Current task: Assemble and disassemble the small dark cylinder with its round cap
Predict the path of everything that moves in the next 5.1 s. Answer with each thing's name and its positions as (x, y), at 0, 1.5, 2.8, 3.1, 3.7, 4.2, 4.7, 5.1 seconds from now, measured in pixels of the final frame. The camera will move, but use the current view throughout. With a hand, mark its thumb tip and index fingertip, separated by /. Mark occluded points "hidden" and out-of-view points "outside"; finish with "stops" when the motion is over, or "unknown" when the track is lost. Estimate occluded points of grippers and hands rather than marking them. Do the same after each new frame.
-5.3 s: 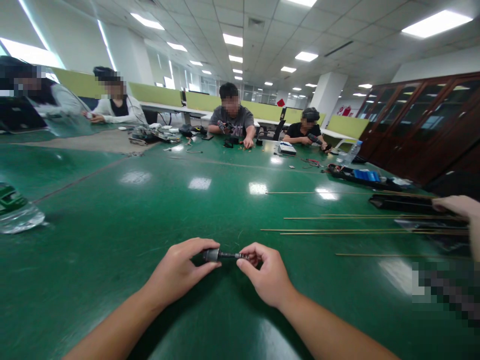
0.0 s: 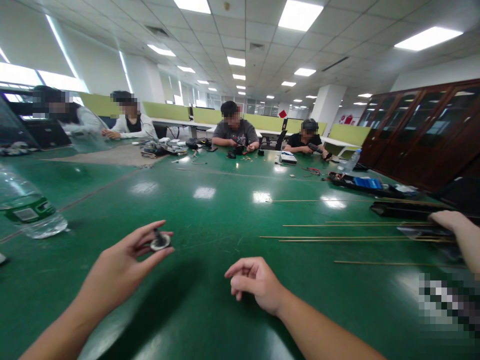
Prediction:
small dark cylinder with round metal cap: (160, 240) (230, 266) stops
left hand: (183, 248)/(178, 224) (224, 272)/(230, 261) stops
right hand: (229, 283)/(226, 277) (236, 273)/(232, 263) (231, 271)/(230, 269) stops

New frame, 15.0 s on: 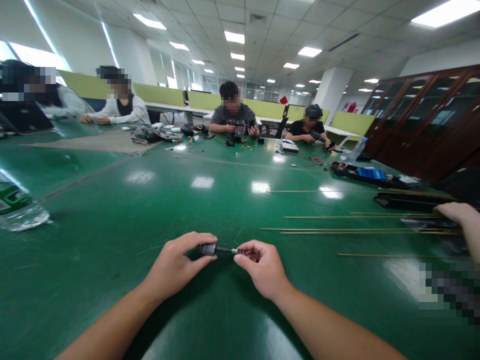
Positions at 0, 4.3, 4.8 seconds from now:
small dark cylinder with round metal cap: (221, 250) (165, 245) (220, 248)
left hand: (212, 256)/(216, 240) (183, 252)/(182, 230) (218, 258)/(224, 241)
right hand: (236, 257)/(236, 252) (220, 298)/(220, 280) (235, 270)/(239, 239)

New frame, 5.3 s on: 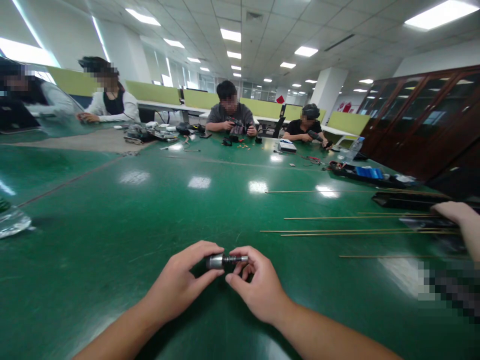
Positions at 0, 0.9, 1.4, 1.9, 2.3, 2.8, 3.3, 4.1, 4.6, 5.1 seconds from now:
left hand: (218, 270)/(223, 252) (220, 274)/(229, 257) stops
right hand: (230, 278)/(230, 257) (229, 272)/(229, 266) stops

